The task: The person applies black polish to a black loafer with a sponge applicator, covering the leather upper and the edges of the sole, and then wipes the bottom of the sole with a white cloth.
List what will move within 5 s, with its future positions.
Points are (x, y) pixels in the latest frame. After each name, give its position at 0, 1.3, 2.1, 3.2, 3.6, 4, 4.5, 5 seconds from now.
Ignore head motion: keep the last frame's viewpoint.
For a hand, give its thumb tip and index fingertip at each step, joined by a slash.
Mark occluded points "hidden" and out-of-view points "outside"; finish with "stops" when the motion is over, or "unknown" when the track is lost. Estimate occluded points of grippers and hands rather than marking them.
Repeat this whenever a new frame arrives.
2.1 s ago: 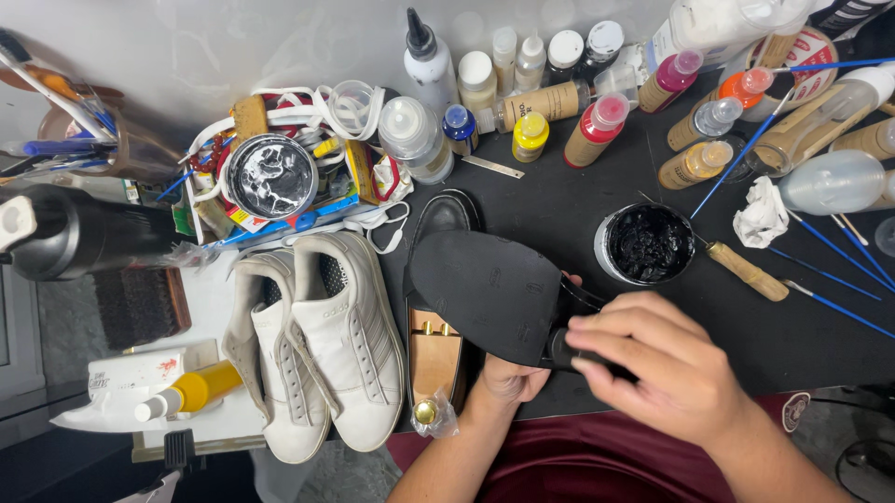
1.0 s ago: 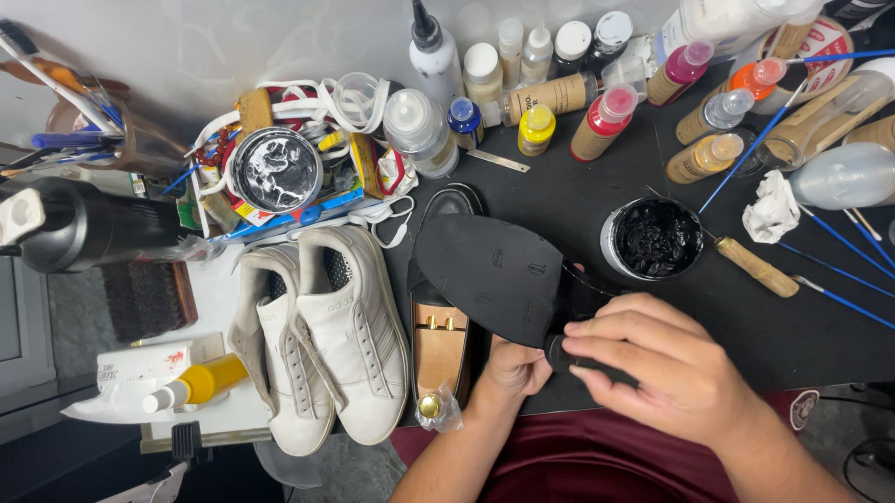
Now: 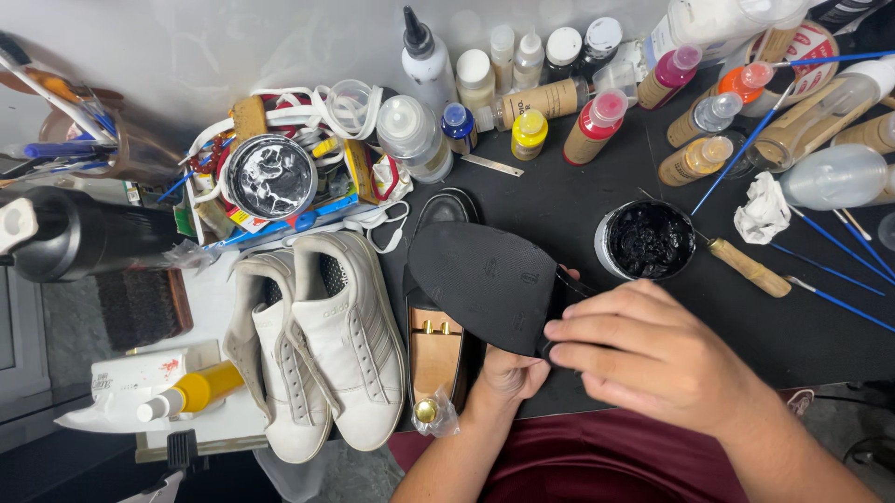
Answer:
black leather loafer: (538, 307) (538, 311) (544, 310) (523, 294) (552, 300) (570, 311) (553, 303) (552, 306)
black sponge applicator: (558, 351) (573, 364) (638, 296) (653, 252) (589, 341) (579, 369) (550, 378) (576, 376)
left hand: (539, 355)/(556, 276) (538, 358)/(549, 273) (538, 360)/(549, 273) (492, 327)/(546, 272) (510, 328)/(553, 299) (520, 326)/(548, 284) (507, 323)/(535, 278) (511, 330)/(534, 279)
right hand: (581, 378)/(565, 354) (601, 392)/(584, 374) (649, 313)/(644, 288) (661, 262)/(660, 232) (617, 354)/(594, 329) (623, 389)/(593, 362) (577, 394)/(565, 359) (601, 389)/(585, 358)

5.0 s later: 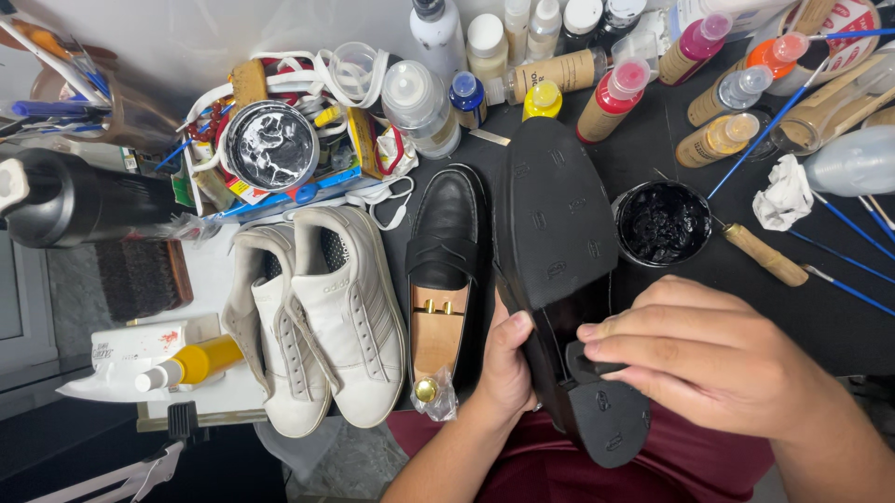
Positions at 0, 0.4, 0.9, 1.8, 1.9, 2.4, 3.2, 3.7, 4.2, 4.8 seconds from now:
black leather loafer: (564, 291) (570, 291) (562, 288) (563, 287) (561, 287) (550, 277) (544, 278) (543, 275) (533, 271) (522, 266)
black sponge applicator: (589, 363) (579, 342) (591, 364) (644, 359) (642, 362) (650, 325) (637, 338) (635, 333) (625, 339) (608, 396)
left hand: (521, 315)/(546, 263) (526, 317)/(541, 257) (516, 319)/(537, 263) (531, 349)/(554, 273) (534, 351)/(548, 266) (551, 364)/(504, 265) (551, 360)/(497, 266) (555, 355)/(500, 265) (543, 348)/(489, 265) (541, 340)/(484, 262)
right hand: (614, 377)/(599, 345) (605, 353)/(601, 320) (613, 378)/(599, 344) (666, 366)/(629, 330) (664, 370)/(626, 335) (661, 338)/(655, 294) (647, 353)/(640, 313) (643, 346)/(637, 307) (632, 357)/(630, 317) (628, 420)/(611, 381)

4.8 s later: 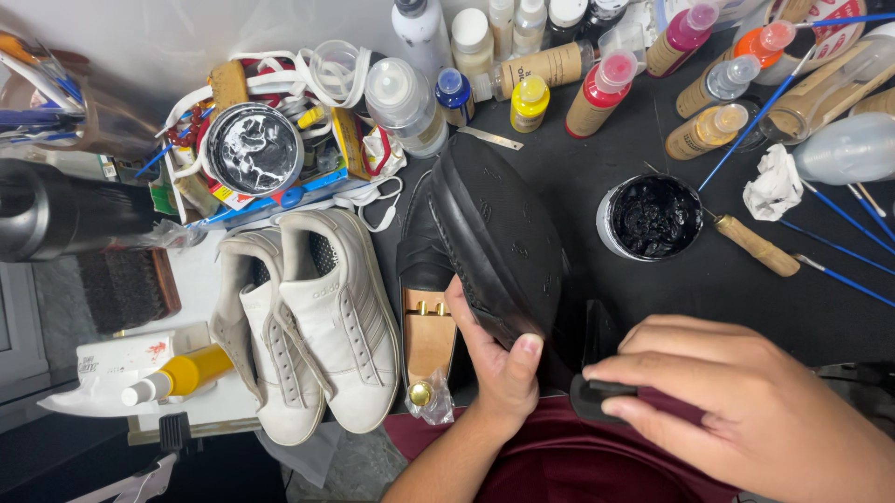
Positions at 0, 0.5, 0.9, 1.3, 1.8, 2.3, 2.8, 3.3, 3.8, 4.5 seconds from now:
black leather loafer: (510, 265) (536, 300) (536, 299) (549, 307) (553, 304) (568, 301) (568, 289) (569, 295) (561, 290) (560, 291)
black sponge applicator: (598, 395) (625, 344) (606, 352) (619, 318) (618, 317) (595, 330) (557, 356) (547, 365) (573, 349) (578, 362)
left hand: (531, 340)/(473, 263) (488, 328)/(561, 303) (484, 327)/(558, 313) (494, 326)/(558, 323) (498, 328)/(552, 306) (514, 324)/(547, 275) (519, 321)/(542, 269) (518, 322)/(545, 270) (509, 311)/(545, 268) (509, 316)/(548, 282)
right hand: (619, 418)/(601, 380) (655, 364)/(640, 329) (641, 366)/(625, 336) (654, 336)/(648, 302) (648, 328)/(645, 297) (619, 347)/(614, 311) (586, 359)/(571, 339) (570, 376)/(563, 343) (600, 368)/(584, 325) (608, 384)/(586, 344)

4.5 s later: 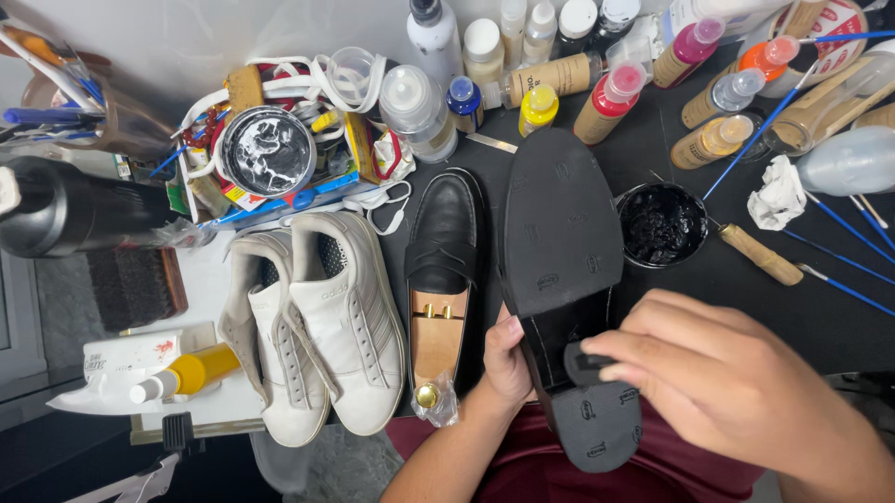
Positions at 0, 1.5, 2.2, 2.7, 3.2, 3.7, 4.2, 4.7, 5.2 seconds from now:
black leather loafer: (568, 293) (537, 283) (526, 283) (520, 279) (519, 284) (524, 294) (534, 297) (541, 288) (545, 286)
black sponge applicator: (587, 362) (613, 286) (539, 352) (546, 360) (604, 300) (614, 308) (585, 347) (606, 328) (597, 329)
left hand: (516, 316)/(555, 284) (500, 327)/(529, 270) (494, 330)/(522, 276) (492, 324)/(512, 268) (485, 326)/(534, 270) (477, 321)/(551, 274) (484, 317)/(563, 287) (497, 320)/(536, 273) (509, 320)/(530, 263)
right hand: (617, 385)/(596, 344) (616, 290)/(639, 268) (558, 370)/(568, 339) (577, 383)/(567, 354) (647, 324)/(615, 295) (640, 320)/(634, 292) (625, 368)/(604, 337) (651, 355)/(616, 320) (643, 358)/(612, 323)

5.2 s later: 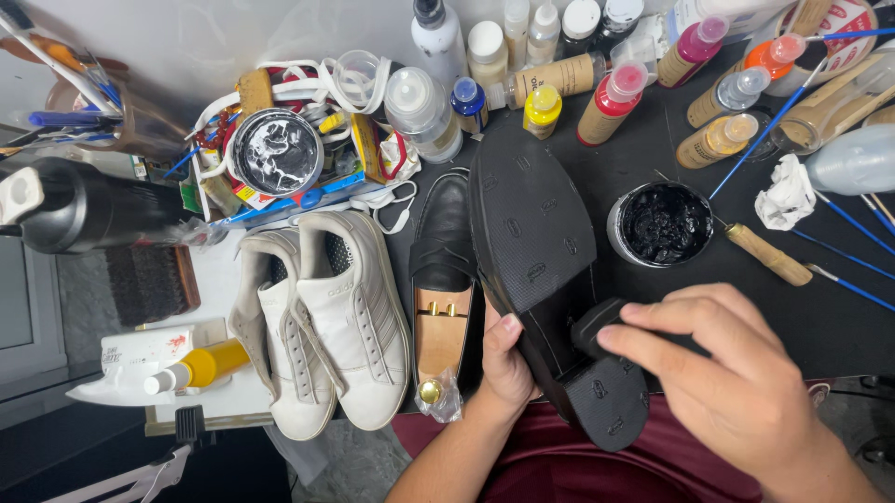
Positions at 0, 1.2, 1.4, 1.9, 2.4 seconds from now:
black leather loafer: (548, 286) (536, 294) (537, 296) (524, 305) (500, 287)
black sponge applicator: (598, 328) (626, 333) (655, 329) (729, 283) (677, 323)
left hand: (512, 319)/(533, 264) (491, 331)/(563, 295) (497, 352)/(542, 317) (503, 362)/(542, 296) (485, 346)/(526, 274)
right hand: (645, 357)/(613, 322) (683, 348)/(649, 325) (689, 332)/(680, 310) (737, 300)/(756, 266) (697, 336)/(689, 311)

